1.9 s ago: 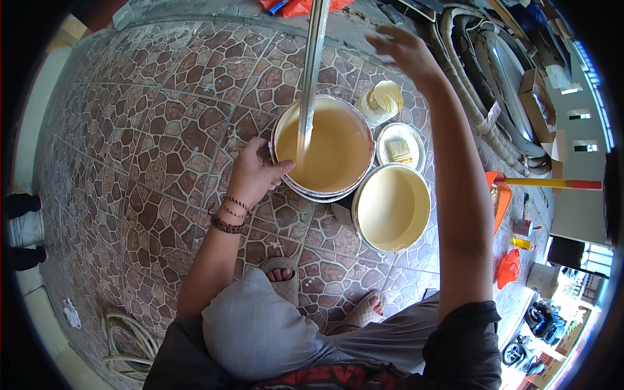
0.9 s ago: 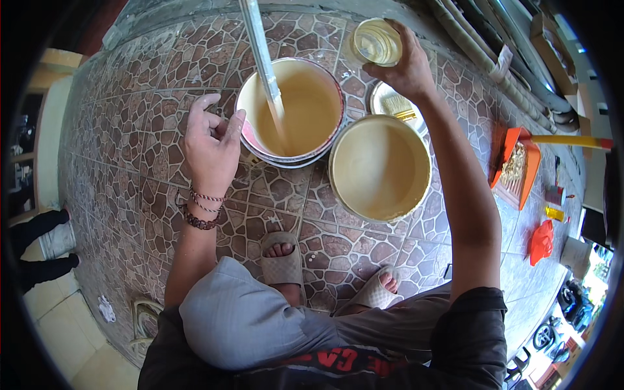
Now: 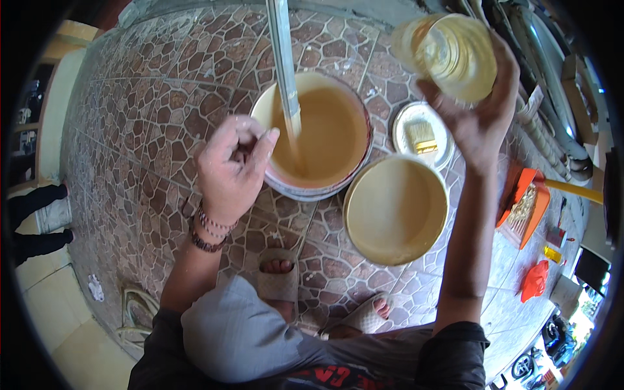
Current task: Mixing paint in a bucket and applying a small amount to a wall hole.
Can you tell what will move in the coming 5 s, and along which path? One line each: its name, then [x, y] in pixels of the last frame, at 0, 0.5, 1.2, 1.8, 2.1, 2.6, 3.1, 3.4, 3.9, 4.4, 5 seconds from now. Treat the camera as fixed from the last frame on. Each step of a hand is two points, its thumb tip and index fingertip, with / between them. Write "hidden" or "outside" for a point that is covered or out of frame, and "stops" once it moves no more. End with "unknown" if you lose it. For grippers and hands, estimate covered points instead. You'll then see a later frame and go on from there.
paint-stained plastic cup: [447, 55] hidden hidden hidden hidden hidden outside outside stops

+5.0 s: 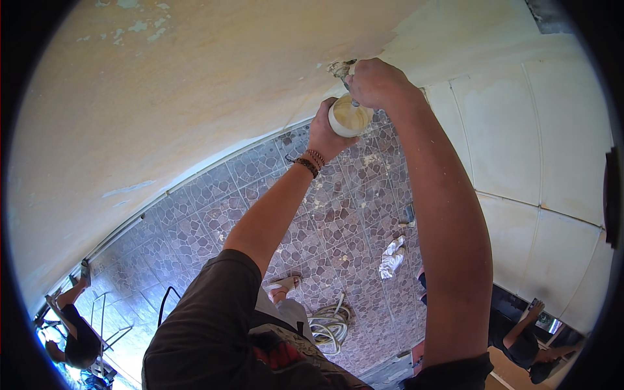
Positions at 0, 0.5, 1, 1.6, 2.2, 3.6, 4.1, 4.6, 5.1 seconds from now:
paint-stained plastic cup: [350, 115] [350, 113] [347, 109] [348, 107] [349, 104] [344, 109] [347, 113] [363, 305] outside
blue faucet handle: hidden hidden hidden hidden [349, 84] hidden [362, 84] [345, 73] [345, 73]
right hand: [359, 86]/[362, 81] [361, 89]/[361, 81] [353, 78]/[361, 84] [365, 94]/[360, 85] [350, 74]/[352, 90] [358, 88]/[357, 86] [368, 73]/[360, 86] [304, 328]/[306, 330] outside

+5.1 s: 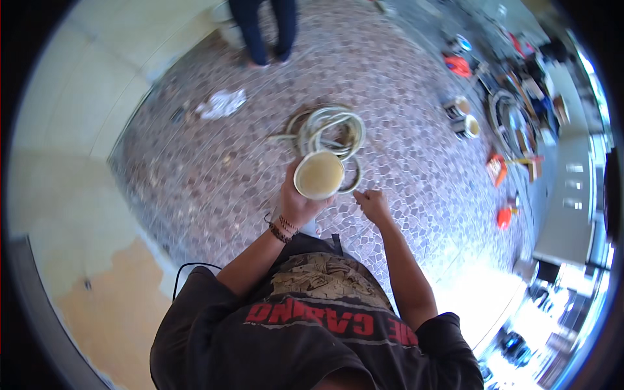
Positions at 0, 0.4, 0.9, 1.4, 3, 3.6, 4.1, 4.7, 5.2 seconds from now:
paint-stained plastic cup: [319, 175] [442, 132] [504, 117] [517, 112] [471, 106] stops
left hand: [334, 193]/[311, 158] [438, 149]/[442, 120] [502, 130]/[502, 110] [516, 123]/[514, 107] [468, 109]/[471, 104] [476, 100]/[476, 98] [456, 119]/[455, 121] stops
right hand: [355, 193]/[361, 203] [418, 260]/[415, 265] [509, 124]/[502, 122] [524, 114]/[514, 111] [476, 110]/[473, 108] [475, 117]/[474, 116] [472, 129]/[469, 128] stops

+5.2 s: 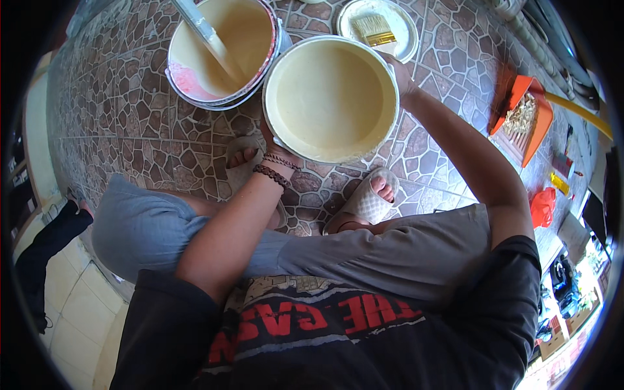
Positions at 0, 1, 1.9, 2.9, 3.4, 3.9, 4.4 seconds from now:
white-rimmed bucket of cream paint: [331, 99] [334, 112] [332, 112] [223, 105] [168, 94] [169, 86] [182, 77]
left hand: [269, 102]/[296, 88] [259, 113]/[292, 99] [272, 110]/[298, 93] [255, 121]/[285, 95] [239, 112]/[267, 83] [242, 109]/[270, 77] [247, 106]/[273, 75]
right hand: [356, 73]/[349, 52] [392, 64]/[368, 64] [394, 68]/[360, 60] outside outside outside outside

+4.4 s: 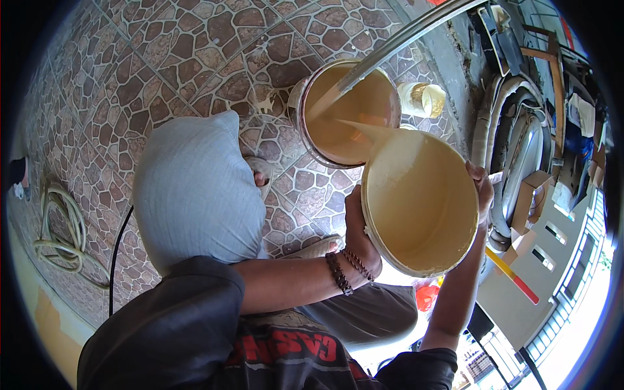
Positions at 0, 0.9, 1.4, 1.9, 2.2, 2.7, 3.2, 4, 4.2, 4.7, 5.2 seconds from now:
right hand: [471, 164]/[457, 172] [474, 165]/[457, 165] [473, 163]/[457, 163] [472, 159]/[456, 160] [473, 158]/[457, 157] [475, 155]/[457, 153] [476, 155]/[460, 155] [473, 155]/[458, 159] [473, 156]/[457, 157] stops

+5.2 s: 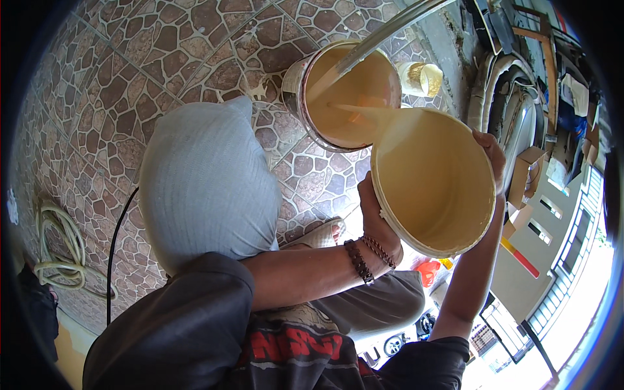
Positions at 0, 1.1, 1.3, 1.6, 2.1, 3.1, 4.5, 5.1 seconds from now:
white-rimmed bucket of cream paint: [434, 182] [431, 180] [432, 181] [431, 181] [431, 181] [429, 178] [416, 181] [419, 180]
right hand: [477, 135]/[456, 134] [474, 130]/[457, 128] [475, 132]/[457, 129] [473, 131]/[456, 130] [474, 131]/[458, 130] [470, 132]/[454, 129] [447, 147]/[441, 137] [459, 134]/[442, 133]

